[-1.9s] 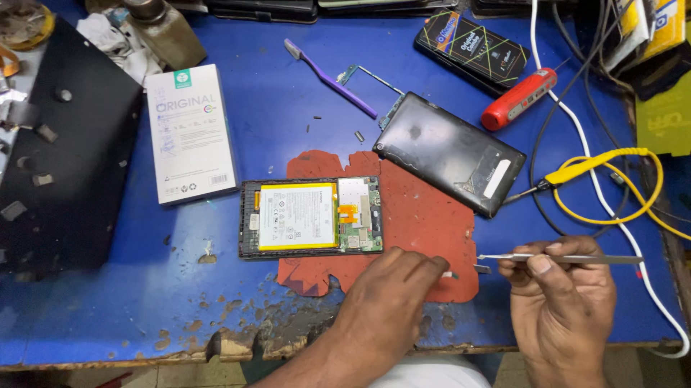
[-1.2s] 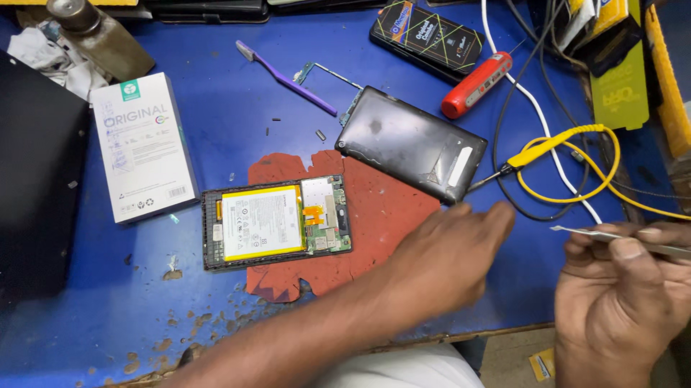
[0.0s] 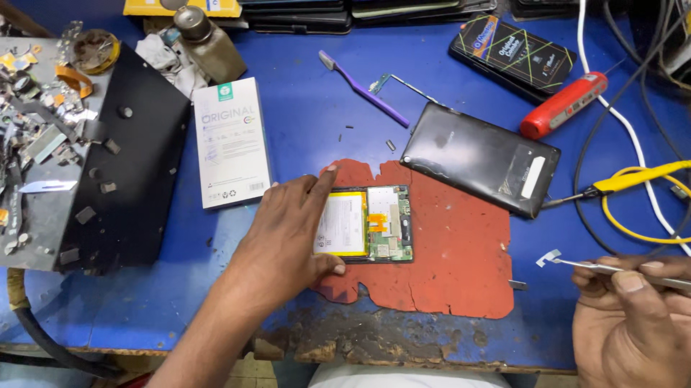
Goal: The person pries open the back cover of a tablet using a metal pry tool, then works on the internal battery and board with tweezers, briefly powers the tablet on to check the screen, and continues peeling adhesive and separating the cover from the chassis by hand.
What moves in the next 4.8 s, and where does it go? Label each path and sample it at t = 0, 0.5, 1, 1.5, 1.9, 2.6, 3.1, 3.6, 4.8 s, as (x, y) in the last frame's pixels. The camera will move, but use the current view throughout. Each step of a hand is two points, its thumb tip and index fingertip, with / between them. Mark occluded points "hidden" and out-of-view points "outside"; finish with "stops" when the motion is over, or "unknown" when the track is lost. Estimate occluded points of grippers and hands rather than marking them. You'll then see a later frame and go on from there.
opened tablet with exposed battery: (340, 224) (352, 238) (408, 266) (409, 267) (408, 266) (411, 268) (413, 261) (440, 247) (409, 251)
metal tweezers: (632, 275) (620, 280) (591, 313) (572, 327) (545, 338) (518, 339) (568, 334) (635, 240) (468, 307)
tiny white square sticker: (555, 261) (531, 266) (479, 282) (458, 278) (450, 273) (452, 271) (472, 266) (501, 222) (442, 256)
left hand: (342, 277)/(330, 169) (334, 241)/(322, 233) (383, 294)/(397, 262) (400, 304)/(423, 267) (401, 305)/(423, 265) (405, 298)/(422, 269) (408, 290)/(423, 263) (393, 273)/(427, 243) (398, 285)/(418, 258)
right hand: (623, 283)/(643, 286) (601, 283)/(618, 289) (551, 304)/(571, 312) (520, 304)/(543, 313) (510, 311)/(537, 307) (495, 320)/(508, 315) (545, 298)/(566, 296) (611, 231)/(604, 243) (459, 316)/(468, 309)

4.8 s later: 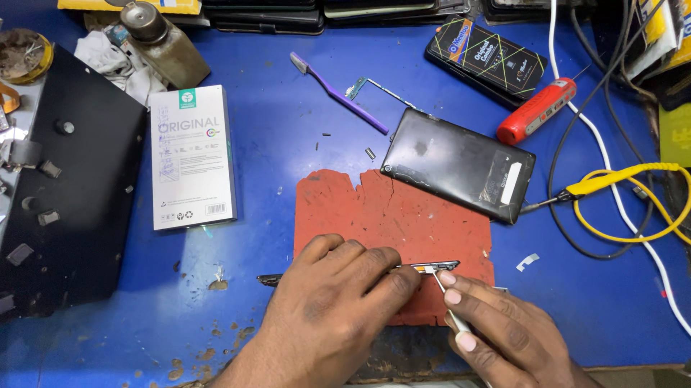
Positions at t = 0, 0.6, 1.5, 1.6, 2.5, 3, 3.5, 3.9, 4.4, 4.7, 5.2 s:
opened tablet with exposed battery: (397, 267) (400, 269) (391, 272) (393, 272) (397, 268) (398, 268) (400, 268) (401, 268) (401, 267) (402, 268) (423, 271)
metal tweezers: (458, 320) (455, 320) (449, 321) (451, 321) (491, 328) (467, 326) (466, 330) (464, 326) (487, 330) (573, 330) (559, 313)
left hand: (389, 304)/(408, 275) (381, 302)/(406, 275) (391, 316)/(410, 280) (389, 317)/(411, 281) (395, 303)/(418, 272) (395, 303)/(419, 269) (399, 306)/(418, 278) (390, 305)/(424, 274) (385, 301)/(426, 268) (393, 299)/(428, 270) (394, 298)/(418, 278)
right hand: (448, 327)/(460, 325) (451, 332)/(457, 327) (448, 332)/(450, 314) (448, 333)/(454, 325) (468, 328)/(507, 328) (449, 337)/(481, 336) (448, 339)/(477, 338) (459, 340)/(474, 335) (469, 337)/(504, 344) (540, 316)/(568, 312) (498, 289)/(534, 286)

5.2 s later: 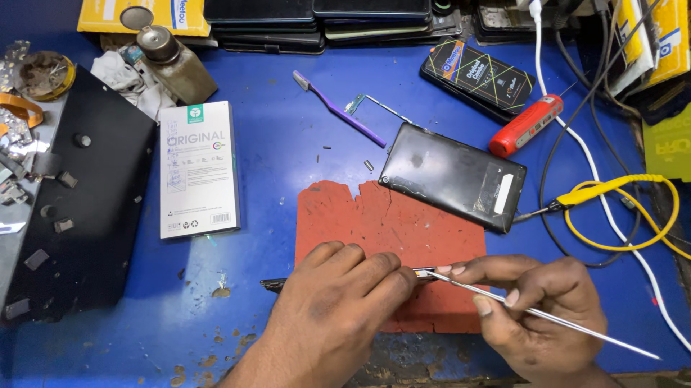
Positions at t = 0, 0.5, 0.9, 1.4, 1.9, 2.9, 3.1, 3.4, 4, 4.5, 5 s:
opened tablet with exposed battery: (412, 274) (413, 273) (411, 273) (412, 273) (407, 273) (363, 231) (379, 228) (397, 224) (400, 229) (399, 265) (404, 271)
metal tweezers: (543, 315) (545, 320) (545, 317) (545, 322) (546, 312) (564, 308) (449, 370) (422, 354) (515, 277) (566, 280) (527, 251)
left hand: (384, 301)/(407, 281) (380, 303)/(405, 283) (380, 301)/(405, 282) (382, 304)/(405, 282) (372, 299)/(396, 282) (339, 258)/(320, 257) (371, 235)/(372, 214) (412, 279)/(402, 238) (355, 203)/(346, 170) (372, 227)/(364, 208) (381, 244)/(371, 221)
right hand: (485, 292)/(519, 288) (488, 293)/(520, 294) (486, 294)/(517, 292) (485, 298)/(514, 297) (488, 293)/(520, 288) (504, 292)/(498, 280) (412, 339)/(432, 289) (429, 293)/(430, 263) (452, 274)/(452, 281) (473, 264)/(462, 238) (445, 262)/(438, 253)

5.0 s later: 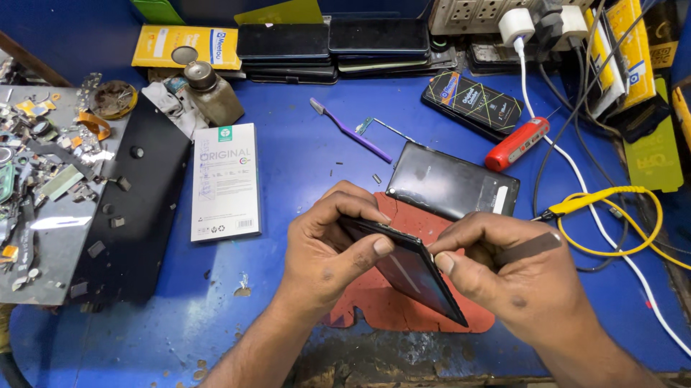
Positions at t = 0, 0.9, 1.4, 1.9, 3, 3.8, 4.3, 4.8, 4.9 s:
opened tablet with exposed battery: (410, 269) (416, 275) (415, 276) (415, 276) (416, 277) (416, 277) (409, 239) (401, 221) (395, 219)
metal tweezers: (520, 251) (529, 254) (527, 252) (530, 251) (534, 252) (534, 252) (515, 289) (505, 258) (498, 260)
left hand: (389, 243)/(380, 223) (399, 257)/(392, 232) (401, 258)/(394, 233) (401, 256)/(393, 232) (400, 258)/(394, 234) (404, 260)/(395, 236) (375, 202)/(378, 187) (340, 215)/(369, 187) (335, 225)/(378, 205)
right hand: (448, 263)/(441, 256) (460, 275)/(463, 275) (459, 278)/(463, 276) (461, 274)/(464, 275) (463, 280)/(466, 278) (461, 279)/(474, 282) (473, 290)/(458, 266) (463, 270)/(438, 261) (456, 271)/(432, 263)

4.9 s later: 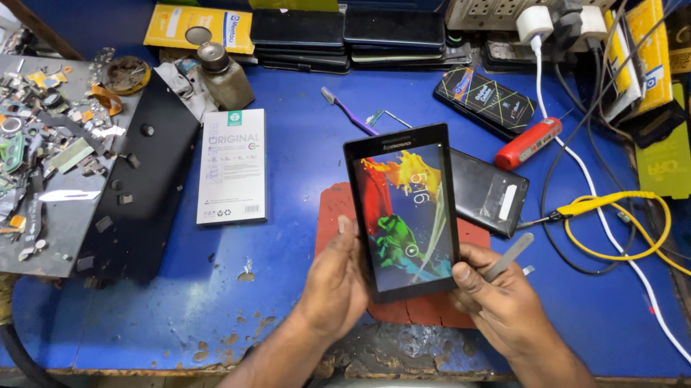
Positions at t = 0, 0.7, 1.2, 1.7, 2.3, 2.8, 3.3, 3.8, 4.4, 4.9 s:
opened tablet with exposed battery: (404, 213) (385, 213) (380, 211) (382, 214) (408, 231) (424, 265) (423, 279) stops
metal tweezers: (505, 260) (427, 348) (451, 366) (469, 353) (509, 283) (484, 350) (472, 366) (488, 371) (512, 352) (491, 353)
left hand: (345, 216)/(388, 198) (332, 218)/(377, 209) (327, 215)/(373, 204) (330, 219)/(371, 205) (349, 235)/(394, 224) (309, 267)/(316, 231) (326, 309)/(328, 275) (342, 355)/(352, 328) (350, 360)/(365, 330) (350, 360)/(367, 331)
right hand: (463, 269)/(437, 260) (428, 309)/(408, 271) (443, 321)/(429, 284) (456, 300)/(446, 272) (446, 281)/(437, 271) (489, 287)/(475, 264) (470, 327)/(465, 295) (477, 332)/(472, 304) (495, 327)/(482, 338) (487, 342)/(456, 343)

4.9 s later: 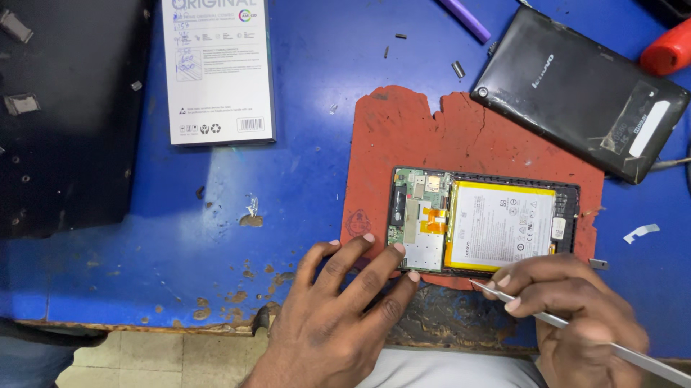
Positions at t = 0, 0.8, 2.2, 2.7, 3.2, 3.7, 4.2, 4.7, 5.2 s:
opened tablet with exposed battery: (483, 223) (480, 221) (475, 223) (477, 222) (476, 222) (475, 223) (475, 225) (439, 254) (439, 254)
metal tweezers: (583, 333) (536, 335) (531, 333) (529, 340) (523, 341) (521, 339) (540, 336) (547, 253) (373, 111)
tiny white square sticker: hidden hidden (420, 275) (423, 277) (417, 274) (418, 276) (421, 280) (408, 260) (326, 198)
left hand: (383, 312)/(406, 283) (387, 312)/(407, 282) (385, 311)/(406, 278) (386, 312)/(407, 281) (381, 308)/(400, 280) (380, 311)/(400, 280) (381, 307)/(399, 279) (349, 298)/(355, 273) (290, 247)/(290, 221)
right hand: (586, 324)/(522, 307) (492, 312)/(529, 290) (467, 305)/(502, 294) (465, 319)/(477, 335) (467, 310)/(487, 314) (466, 309)/(489, 312) (478, 314)/(504, 325) (482, 257)/(515, 244) (338, 155)/(349, 126)

